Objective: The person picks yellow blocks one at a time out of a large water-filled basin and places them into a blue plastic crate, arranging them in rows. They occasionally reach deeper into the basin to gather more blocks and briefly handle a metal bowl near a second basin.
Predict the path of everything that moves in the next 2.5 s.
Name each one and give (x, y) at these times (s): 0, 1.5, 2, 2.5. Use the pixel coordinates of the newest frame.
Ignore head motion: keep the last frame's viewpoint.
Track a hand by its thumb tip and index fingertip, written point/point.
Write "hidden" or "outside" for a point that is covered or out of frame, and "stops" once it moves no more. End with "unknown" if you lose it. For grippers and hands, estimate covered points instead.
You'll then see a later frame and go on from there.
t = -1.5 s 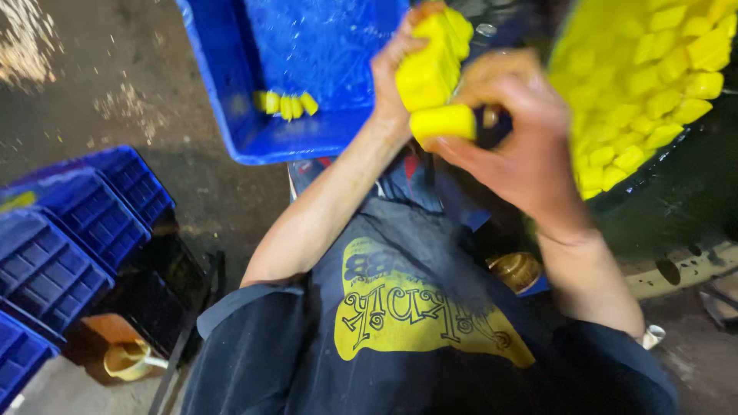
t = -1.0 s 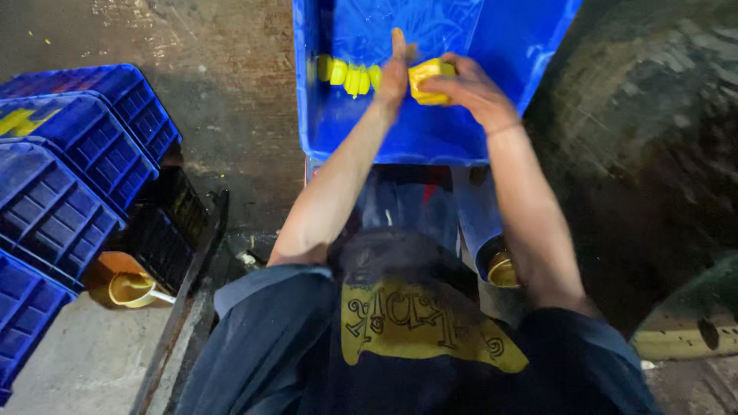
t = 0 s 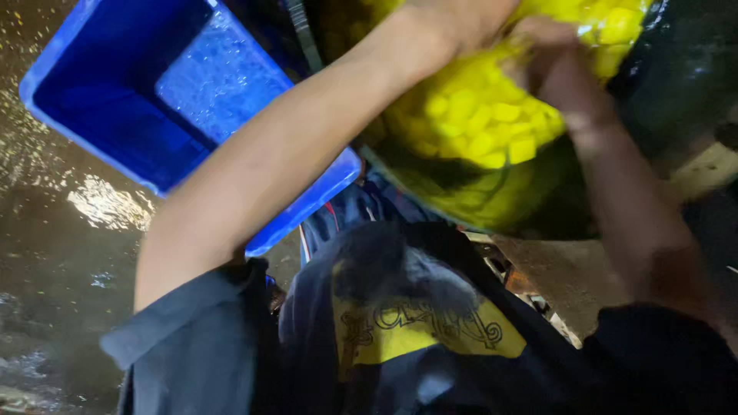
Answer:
stack of yellow tofu blocks: hidden outside outside (308, 47)
left hand: (508, 22)/(498, 25) outside unknown
right hand: (493, 67)/(505, 42) outside outside (425, 102)/(416, 40)

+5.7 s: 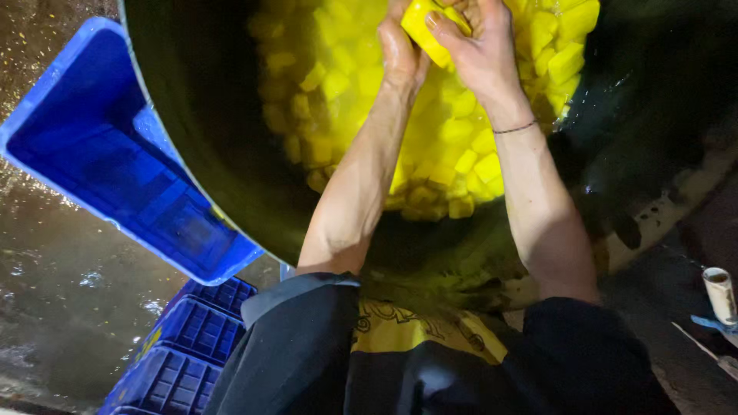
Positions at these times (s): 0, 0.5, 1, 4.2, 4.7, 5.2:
stack of yellow tofu blocks: (431, 29) (326, 84) (218, 139) hidden (258, 173) (258, 173)
stack of yellow tofu blocks: hidden hidden hidden (421, 27) (325, 63) (228, 99)
right hand: (423, 19)/outside (395, 67)/(410, 38) (267, 253)/(258, 206) (414, 18)/(424, 3) (293, 42)/(281, 19) (232, 229)/(219, 176)

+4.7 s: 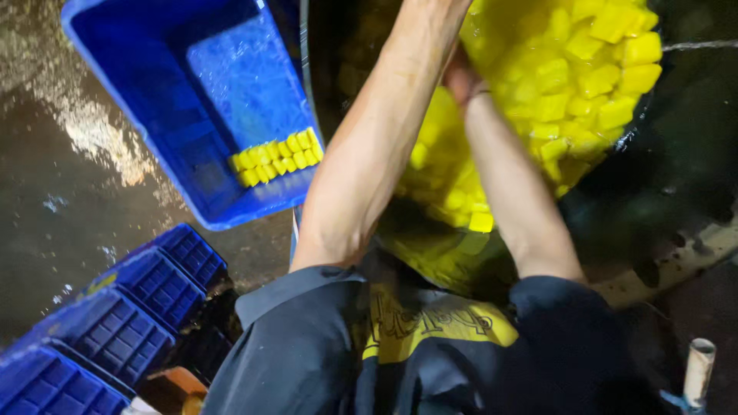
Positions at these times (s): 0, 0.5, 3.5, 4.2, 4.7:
stack of yellow tofu blocks: (419, 49) (317, 51) hidden (246, 130) (246, 130)
stack of yellow tofu blocks: hidden hidden (515, 35) (406, 52) (327, 64)
right hand: (403, 20)/outside (338, 145)/(346, 90) (525, 35)/(541, 13) (495, 108)/(499, 92) (319, 187)/(331, 124)

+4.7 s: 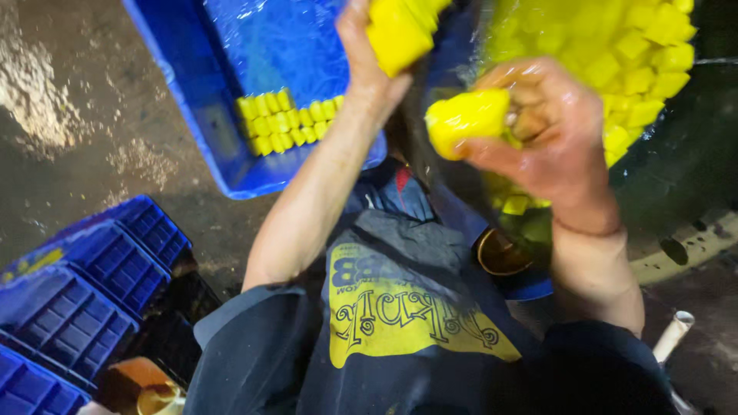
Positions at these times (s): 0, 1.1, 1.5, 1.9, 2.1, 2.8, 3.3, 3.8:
stack of yellow tofu blocks: (404, 31) hidden hidden (314, 81) stops
left hand: outside (258, 3)/outside (592, 36)/(623, 4) (482, 48)/(491, 34) (484, 26)/(488, 15) (493, 32)/(497, 27) (542, 29)/(552, 25) outside
right hand: (458, 148)/(476, 86) (297, 67)/(302, 45) (528, 83)/(538, 70) (491, 103)/(501, 97) (507, 90)/(513, 75) (531, 81)/(532, 81) (545, 50)/(576, 20) (606, 46)/(622, 14)

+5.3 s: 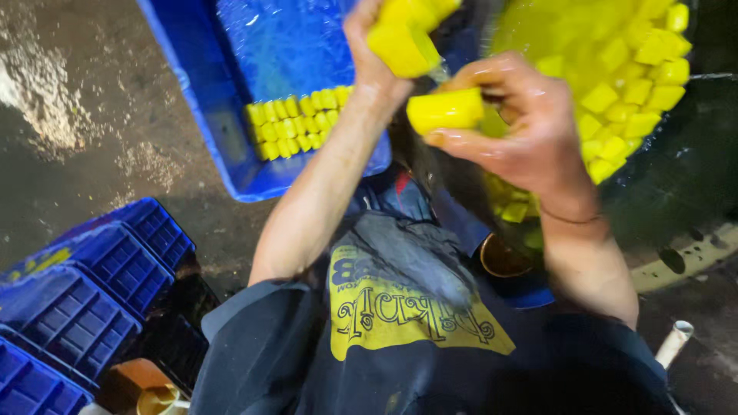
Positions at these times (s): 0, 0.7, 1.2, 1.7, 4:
small bunch of yellow tofu blocks: (446, 111) (265, 89) hidden hidden hidden
right hand: (443, 130)/(469, 69) (235, 84)/(263, 59) (348, 116)/(338, 83) (492, 141)/(502, 133) (490, 122)/(505, 67)

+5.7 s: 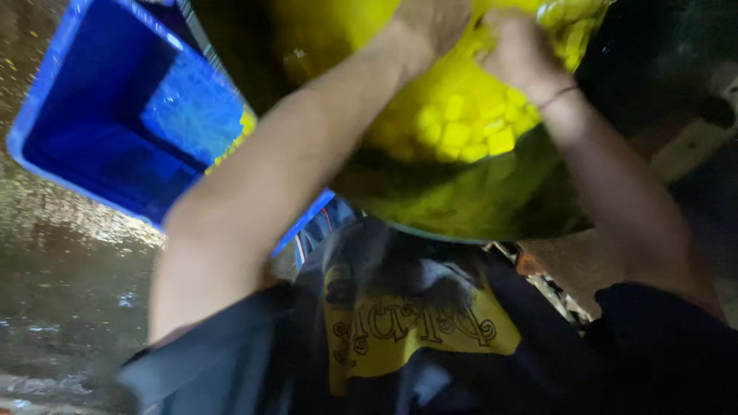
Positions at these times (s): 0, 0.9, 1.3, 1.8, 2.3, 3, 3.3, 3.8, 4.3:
stack of yellow tofu blocks: hidden hidden outside outside (231, 54) hidden hidden hidden hidden
small bunch of yellow tofu blocks: hidden hidden hidden hidden outside (210, 104) (225, 81) (226, 105) hidden
left hand: (447, 51)/(446, 43) (395, 38)/(394, 26) outside unknown
right hand: (469, 48)/(478, 22) outside outside unknown

